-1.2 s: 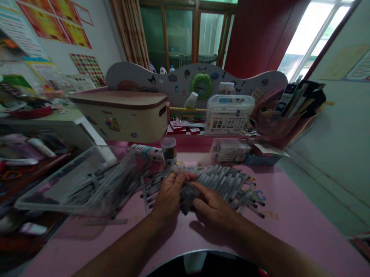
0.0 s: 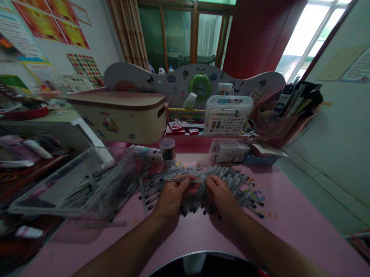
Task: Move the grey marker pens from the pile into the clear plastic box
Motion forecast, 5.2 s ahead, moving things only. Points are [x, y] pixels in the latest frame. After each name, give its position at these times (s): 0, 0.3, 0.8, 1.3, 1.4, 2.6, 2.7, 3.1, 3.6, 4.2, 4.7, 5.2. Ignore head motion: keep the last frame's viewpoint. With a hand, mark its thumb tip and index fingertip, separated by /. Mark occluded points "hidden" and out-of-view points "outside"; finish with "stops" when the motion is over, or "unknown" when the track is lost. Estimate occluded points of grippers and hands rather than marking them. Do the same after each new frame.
grey marker pen: [186, 182] [188, 180] [187, 179] [186, 179] [186, 180] [165, 168] [186, 195] [187, 192] [190, 199] [131, 145] hidden hidden
grey marker pen: [143, 197] [143, 197] [143, 197] [143, 197] [143, 197] [143, 197] [143, 197] [143, 197] [143, 197] [143, 197] [143, 197] [168, 190]
thin black pen refill: hidden hidden hidden hidden hidden [197, 170] [187, 183] hidden hidden hidden hidden hidden
left hand: [193, 178]/[193, 178] [192, 177]/[192, 178] [191, 176]/[191, 178] [191, 176]/[190, 178] [191, 176]/[191, 178] [177, 168]/[175, 166] [192, 177]/[192, 180] [190, 181]/[193, 183] [194, 185]/[198, 180] [139, 156]/[141, 158] unknown
right hand: [204, 178]/[208, 187] [206, 176]/[206, 189] [202, 180]/[206, 189] [203, 181]/[204, 184] [204, 178]/[204, 187] [206, 186]/[211, 190] [198, 195]/[204, 198] [207, 191]/[205, 188] [195, 194]/[185, 178] [210, 180]/[204, 173] [209, 180]/[202, 176] [208, 181]/[202, 178]

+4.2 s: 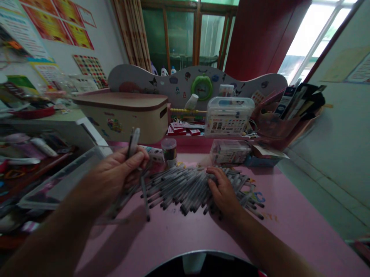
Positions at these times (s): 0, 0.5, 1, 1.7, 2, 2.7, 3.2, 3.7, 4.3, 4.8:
grey marker pen: [145, 199] [145, 199] [168, 191] [189, 184] [193, 173] [196, 181] [196, 182] [196, 182] [194, 180] [190, 197]
right hand: [210, 180]/[205, 173] [209, 180]/[203, 177] [209, 182]/[203, 179] [205, 190]/[200, 170] [200, 185]/[194, 187] [197, 184]/[186, 183] [198, 189]/[195, 197] [196, 188]/[191, 192] [197, 187]/[187, 190] [196, 190]/[192, 195]

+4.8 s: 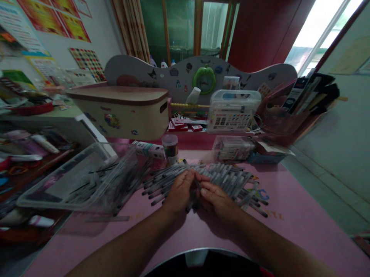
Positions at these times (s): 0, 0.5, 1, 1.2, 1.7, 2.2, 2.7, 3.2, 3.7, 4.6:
grey marker pen: [192, 195] [186, 194] [191, 176] [192, 176] [193, 176] [192, 175] [191, 176] [189, 175] [182, 174] [189, 196]
left hand: [196, 171]/[200, 182] [198, 172]/[197, 174] [200, 183]/[201, 177] [200, 177]/[201, 175] [194, 171]/[195, 174] [193, 171]/[194, 174] [193, 170]/[193, 174] [194, 171]/[194, 175] [184, 168]/[188, 175] [190, 171]/[192, 183]
right hand: [199, 188]/[194, 193] [206, 178]/[204, 176] [211, 172]/[212, 184] [211, 171]/[213, 183] [209, 173]/[210, 190] [206, 178]/[209, 185] [208, 177]/[207, 182] [208, 175]/[206, 187] [207, 185]/[204, 184] [207, 188]/[206, 183]

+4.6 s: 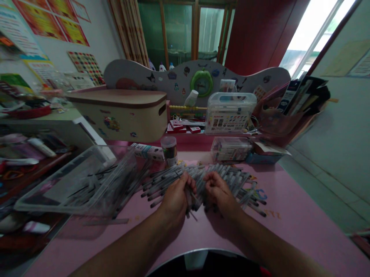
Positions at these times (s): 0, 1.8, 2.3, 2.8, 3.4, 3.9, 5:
grey marker pen: hidden hidden hidden hidden [196, 187] [196, 171] [191, 181]
right hand: [205, 188]/[205, 184] [208, 182]/[203, 176] [209, 183]/[203, 177] [209, 184]/[203, 179] [201, 193]/[195, 182] [203, 185]/[203, 185] [198, 193]/[196, 197]

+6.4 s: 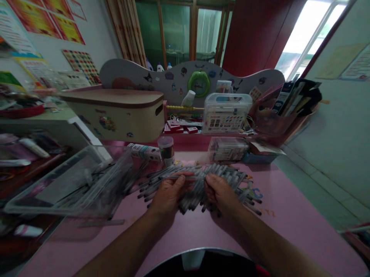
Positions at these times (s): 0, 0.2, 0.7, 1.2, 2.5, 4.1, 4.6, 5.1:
grey marker pen: [185, 178] [185, 176] [185, 177] [185, 178] [175, 175] [187, 198] hidden hidden
left hand: [188, 175]/[190, 176] [183, 171]/[185, 174] [185, 173]/[186, 175] [184, 173]/[186, 175] [176, 169]/[180, 175] [188, 182]/[190, 183] unknown
right hand: [204, 175]/[208, 188] [202, 179]/[201, 182] [203, 176]/[204, 186] [202, 177]/[204, 189] [200, 184]/[201, 187] [205, 185]/[201, 170] [204, 184]/[201, 170] [203, 187]/[199, 172]

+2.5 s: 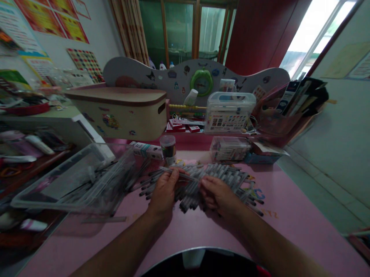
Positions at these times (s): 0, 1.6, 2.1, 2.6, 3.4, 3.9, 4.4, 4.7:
grey marker pen: [176, 173] [188, 196] hidden hidden hidden hidden hidden hidden
left hand: [178, 168]/[182, 173] [189, 181]/[192, 182] unknown
right hand: [202, 183]/[203, 187] [206, 184]/[203, 169] [206, 184]/[203, 169] [205, 186]/[200, 171] [203, 191]/[195, 181] stops

